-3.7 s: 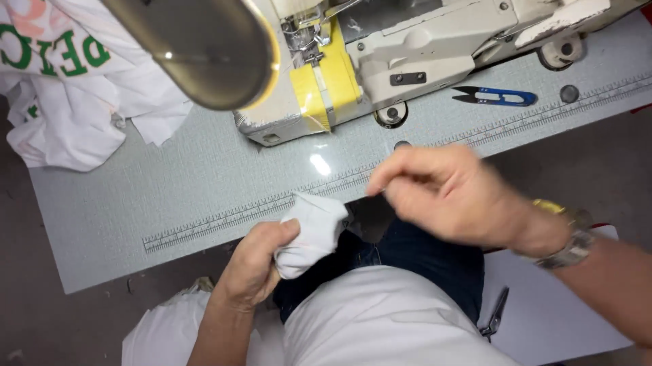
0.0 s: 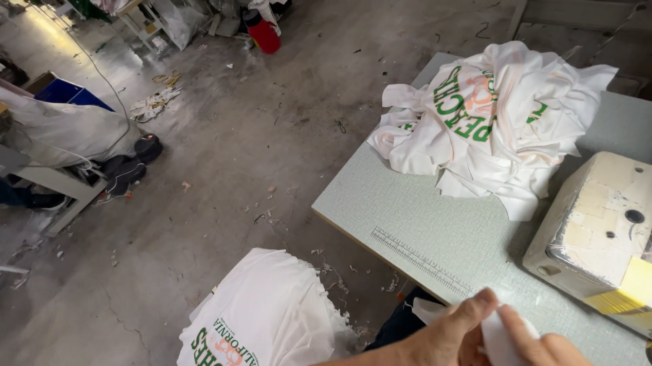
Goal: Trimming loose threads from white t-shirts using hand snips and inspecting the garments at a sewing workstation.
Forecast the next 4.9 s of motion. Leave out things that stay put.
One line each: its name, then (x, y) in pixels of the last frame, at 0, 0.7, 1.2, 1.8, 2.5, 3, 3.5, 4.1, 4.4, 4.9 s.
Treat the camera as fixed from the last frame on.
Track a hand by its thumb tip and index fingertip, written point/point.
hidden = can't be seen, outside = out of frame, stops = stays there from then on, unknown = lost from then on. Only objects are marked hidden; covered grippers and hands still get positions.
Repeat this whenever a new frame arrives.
small white fabric piece: (501, 338) (439, 306) (467, 307) (549, 337) (551, 353) (551, 341) (559, 343) (544, 335) (553, 337) (542, 333)
left hand: (500, 297)/(515, 338) (438, 263)/(438, 272) (461, 286)/(469, 286) (536, 329)/(554, 339) (542, 342)/(558, 349) (535, 334)/(551, 338) (527, 353)/(534, 362) (516, 330)/(530, 325) (528, 350)/(531, 356) (520, 326)/(522, 323)

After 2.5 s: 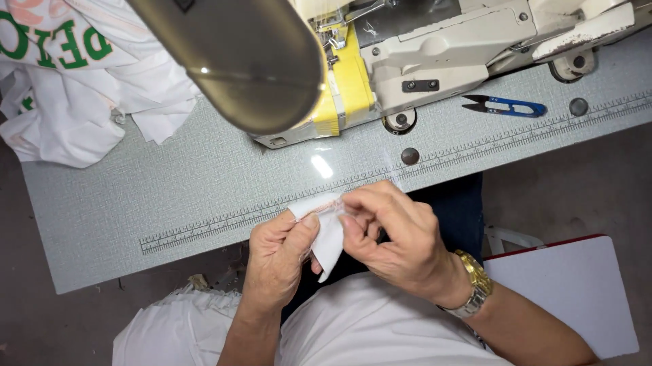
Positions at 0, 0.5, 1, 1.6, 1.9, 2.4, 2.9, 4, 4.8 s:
small white fabric piece: (324, 226) (327, 203) (326, 208) (324, 200) (316, 211) (320, 200) (299, 207) (289, 215) (336, 234)
loose white thread strands: hidden (344, 246) (338, 253) (329, 262) (327, 263) (324, 267) (352, 229) hidden hidden
left hand: (317, 219)/(336, 203) (311, 216)/(329, 197) (323, 230)/(334, 227) (302, 221)/(312, 201) (318, 232)/(325, 230) (302, 215)/(305, 206) (316, 214)/(309, 210) (267, 213)/(285, 200) (315, 223)/(319, 229)
right hand: (347, 215)/(348, 203) (372, 235)/(380, 240) (356, 210)/(349, 210) (365, 273)/(370, 267) (338, 227)/(342, 228) (366, 298)/(374, 302) (338, 216)/(336, 200) (330, 225)/(309, 203) (350, 233)/(338, 230)

